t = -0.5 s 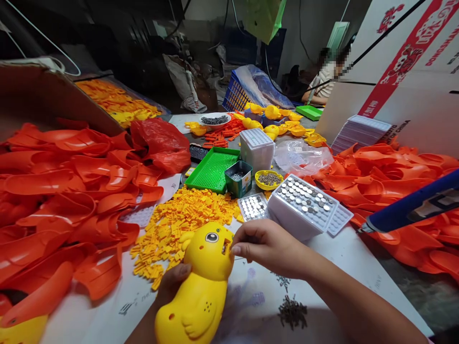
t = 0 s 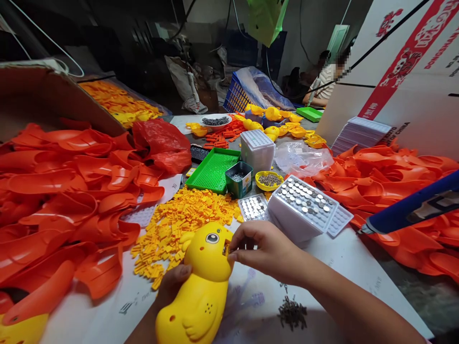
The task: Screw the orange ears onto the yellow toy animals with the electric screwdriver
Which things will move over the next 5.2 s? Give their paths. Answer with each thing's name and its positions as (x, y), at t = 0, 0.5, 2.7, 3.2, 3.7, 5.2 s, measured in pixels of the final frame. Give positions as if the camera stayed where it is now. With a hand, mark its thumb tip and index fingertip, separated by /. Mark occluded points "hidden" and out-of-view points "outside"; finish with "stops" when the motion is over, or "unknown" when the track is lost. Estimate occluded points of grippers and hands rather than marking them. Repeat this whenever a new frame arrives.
yellow toy duck with handle: (201, 294) (203, 297) (178, 258) (176, 253) (168, 263) (191, 293)
left hand: (190, 268)/(218, 264) (196, 270)/(215, 270) (164, 234)/(168, 229) (160, 234)/(159, 226) (154, 233)/(172, 228) (185, 260)/(209, 248)
right hand: (230, 259)/(228, 253) (234, 256)/(221, 255) outside (201, 339)/(206, 325) (215, 270)/(215, 257) (226, 236)/(223, 233)

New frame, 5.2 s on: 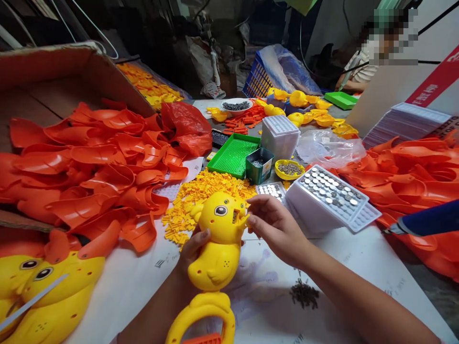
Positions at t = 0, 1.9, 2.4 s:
yellow toy duck with handle: (215, 258) (200, 289) (206, 267)
narrow orange beak piece: hidden (247, 196) (270, 196)
small yellow battery cover: (242, 221) (229, 266) (225, 231)
left hand: (211, 230)/(230, 223) (193, 248)/(241, 226) (193, 233)/(229, 226)
right hand: (248, 214)/(245, 212) (247, 215)/(244, 193) (253, 205)/(265, 180)

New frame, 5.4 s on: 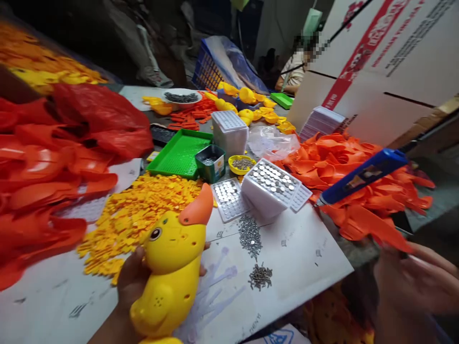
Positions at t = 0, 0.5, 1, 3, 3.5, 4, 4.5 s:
yellow toy duck with handle: (169, 287) (171, 293) (181, 304) hidden hidden (120, 286) (125, 288)
narrow orange beak piece: (198, 207) hidden hidden hidden hidden (177, 195) (173, 195)
wide orange beak piece: hidden (209, 201) (211, 225) hidden hidden (137, 189) (134, 190)
white plastic pull strip: hidden hidden hidden hidden (178, 255) (195, 206) (196, 199)
small yellow battery cover: (179, 247) hidden hidden hidden hidden (154, 224) (157, 224)
left hand: (138, 246)/(184, 231) (153, 252)/(192, 249) (177, 267)/(197, 230) unknown

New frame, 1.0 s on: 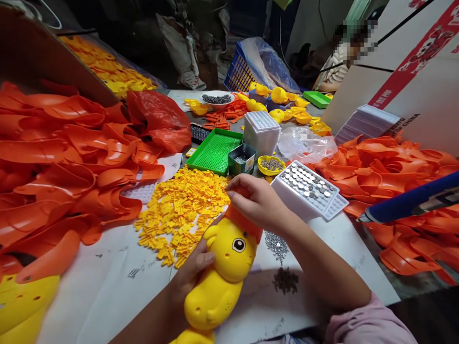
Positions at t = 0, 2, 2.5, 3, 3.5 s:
yellow toy duck with handle: (217, 289) hidden hidden (169, 259) (172, 262)
wide orange beak piece: (245, 221) hidden hidden (184, 179) (182, 180)
white plastic pull strip: hidden hidden (213, 243) (231, 201) (234, 194)
right hand: (231, 196)/(227, 195) (226, 261)/(223, 264) (228, 218)/(223, 228) (224, 204)/(229, 173) (229, 201)/(235, 181)

